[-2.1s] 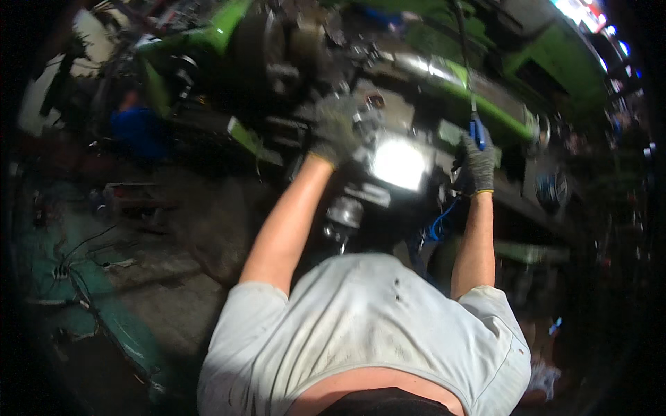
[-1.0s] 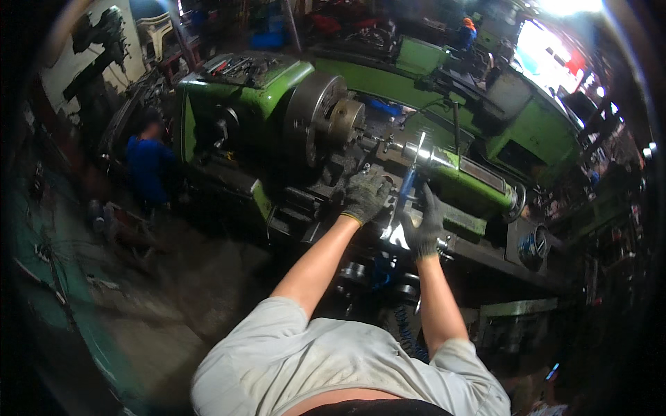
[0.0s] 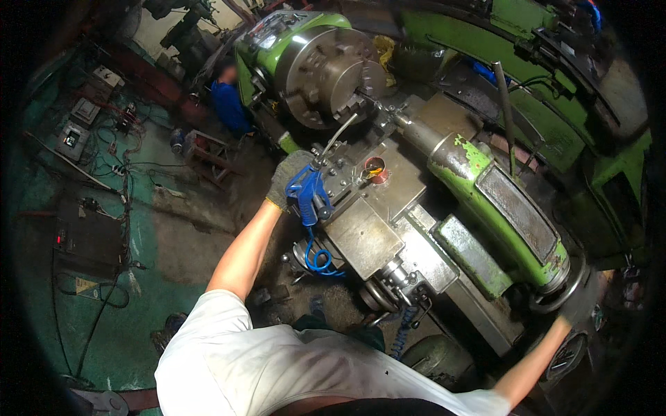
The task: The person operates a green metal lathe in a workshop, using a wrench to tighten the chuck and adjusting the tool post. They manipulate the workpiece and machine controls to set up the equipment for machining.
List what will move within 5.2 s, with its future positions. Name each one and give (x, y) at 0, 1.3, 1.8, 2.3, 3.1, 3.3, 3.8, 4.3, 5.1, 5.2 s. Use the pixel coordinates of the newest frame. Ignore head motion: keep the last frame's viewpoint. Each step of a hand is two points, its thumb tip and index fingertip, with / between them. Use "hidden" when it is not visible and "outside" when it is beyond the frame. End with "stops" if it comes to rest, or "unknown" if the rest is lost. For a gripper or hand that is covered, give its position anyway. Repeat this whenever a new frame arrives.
thin metal control lever: hidden (314, 174) (332, 188) (296, 159) (257, 144) (257, 144) (314, 171) (302, 171) stops
left hand: (317, 171)/(315, 163) (312, 184)/(310, 187) (325, 198)/(325, 203) (302, 160)/(299, 161) (262, 41)/(262, 37) (263, 75)/(265, 73) (321, 180)/(327, 193) (298, 159)/(304, 160) (292, 122)/(299, 124) (287, 115)/(294, 115)
right hand: (585, 271)/(594, 263) (373, 389)/(383, 389) (334, 361)/(341, 361) (346, 333)/(349, 332) (296, 307)/(301, 310) (286, 306)/(291, 309) (285, 324)/(290, 327) (281, 330)/(289, 332) (328, 316)/(338, 323) (331, 324)/(344, 331)

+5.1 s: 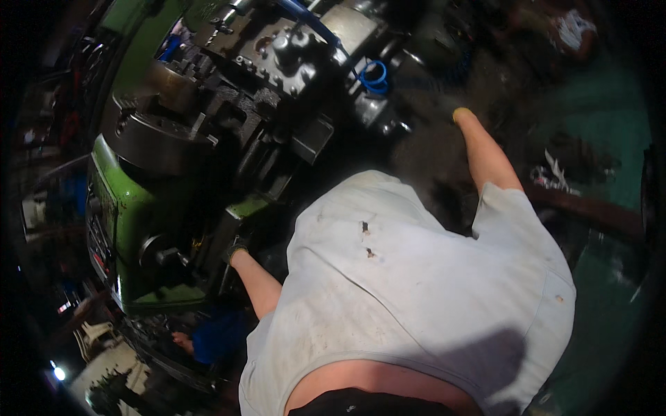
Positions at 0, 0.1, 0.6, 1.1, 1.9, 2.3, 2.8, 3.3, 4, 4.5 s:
chuck wrench with long steel handle: hidden (218, 284) (94, 258) (236, 42) (159, 47) (157, 38) (153, 47) (152, 45) (165, 13) (148, 27)
round lathe chuck: (164, 125) (164, 125) (164, 125) (164, 125) (155, 115) (151, 113) (155, 115) (150, 114) (156, 117) (156, 117)
left hand: (220, 228)/(221, 221) (211, 234)/(211, 226) (157, 216)/(131, 221) (201, 122)/(180, 104) (148, 98)/(117, 111) (148, 101)/(114, 117) (146, 103)/(116, 120) (128, 96)/(99, 122) (129, 66)/(123, 77) (123, 75)/(118, 91)
right hand: (433, 111)/(435, 105) (439, 106)/(440, 97) outside (242, 50)/(232, 40) (175, 36)/(174, 27) (173, 31)/(171, 18) (167, 42)/(165, 30) (168, 35)/(165, 27) outside outside

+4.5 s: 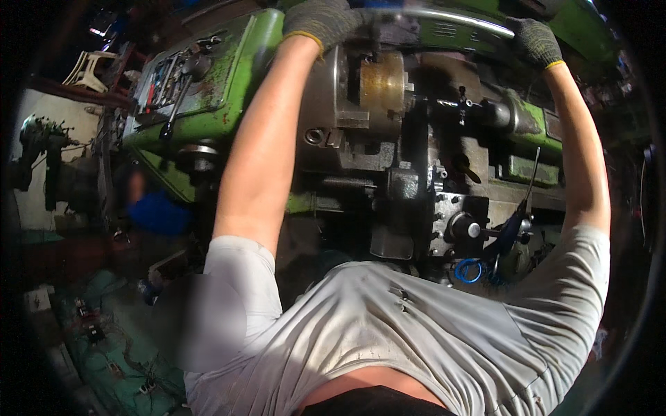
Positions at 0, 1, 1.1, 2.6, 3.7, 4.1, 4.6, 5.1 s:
chuck wrench with long steel handle: (432, 15) (442, 13) (438, 11) (319, 102) (503, 40) hidden hidden hidden
small metal sleeve workpiece: (410, 89) (410, 89) (410, 89) (410, 89) (449, 106) (400, 170) (395, 176) (367, 199)
left hand: (366, 17)/(341, 15) (406, 37)/(387, 33) (405, 34)/(384, 28) (358, 30)/(382, 23) (387, 33)/(366, 27) (401, 40)/(380, 28) (401, 35)/(380, 23) (400, 34)/(372, 21)
right hand: (510, 36)/(508, 24) (514, 34)/outside (518, 46)/outside (412, 113)/(412, 113) (435, 99)/(450, 97) (404, 174)/(413, 165) (401, 181)/(413, 172) (359, 203)/(363, 188)

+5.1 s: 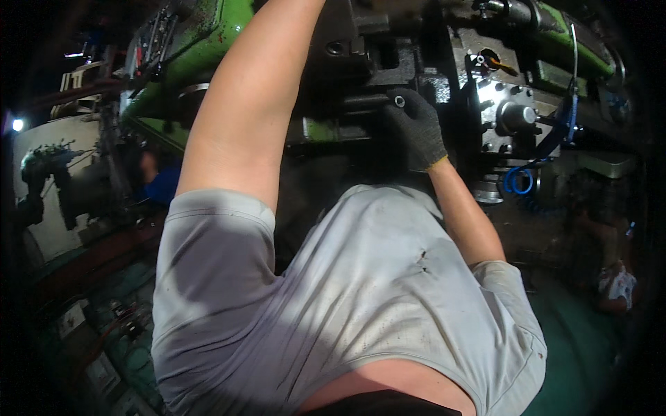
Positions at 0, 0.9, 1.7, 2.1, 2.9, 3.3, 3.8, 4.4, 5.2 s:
small metal sleeve workpiece: (400, 101) (395, 142) (384, 153) (422, 106) (405, 152) (424, 199) (482, 206) (524, 218) (537, 215)
right hand: (390, 109)/(391, 94) (386, 162)/(369, 139) (375, 170)/(369, 149) (406, 106)/(417, 89) (423, 171)/(419, 150) (437, 209)/(437, 199) (479, 213)/(488, 194) (506, 224)/(516, 212) (519, 220)/(524, 214)

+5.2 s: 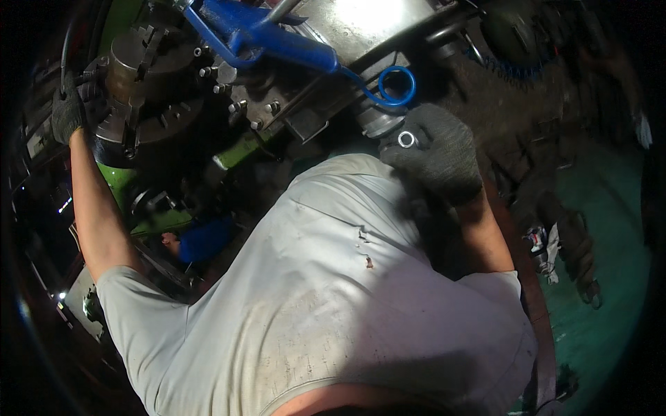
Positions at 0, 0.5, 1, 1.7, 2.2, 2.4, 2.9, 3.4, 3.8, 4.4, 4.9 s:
chuck wrench with long steel handle: (68, 42) hidden hidden outside outside hidden hidden hidden (116, 10) (99, 14) (84, 20)
left hand: (75, 76)/(63, 86) (72, 86)/(61, 94) (69, 82)/(59, 94) (83, 79)/(75, 87) (81, 69)/(74, 70) (91, 48)/(84, 46) (94, 30)/(87, 26) (98, 29)/(92, 29) (85, 59)/(78, 59) (82, 52)/(80, 56) (94, 47)/(95, 39)

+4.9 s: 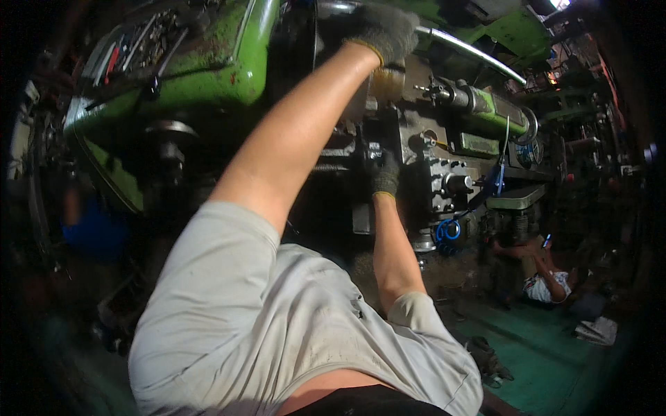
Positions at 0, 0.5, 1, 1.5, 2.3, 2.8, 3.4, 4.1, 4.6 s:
chuck wrench with long steel handle: (453, 41) (450, 49) (445, 58) (441, 55) (450, 59) (467, 68) (451, 57) (448, 57) (456, 60)
small metal sleeve workpiece: (375, 153) hidden hidden hidden hidden hidden (380, 89) (372, 92) (382, 92)
left hand: (414, 39)/(408, 29) (402, 38)/(396, 37) (402, 50)/(392, 39) (406, 50)/(392, 37) (404, 48)/(394, 37) (405, 49)/(392, 38) (404, 43)/(394, 35) (395, 40)/(389, 34) (404, 43)/(395, 34)
right hand: (383, 159)/(392, 149) (392, 109)/(396, 102) (396, 96)/(405, 95) (408, 82)/(403, 80) (415, 85)/(407, 84) (395, 84)/(395, 86) (401, 83)/(397, 86) (387, 80)/(386, 81) (400, 80)/(401, 81)

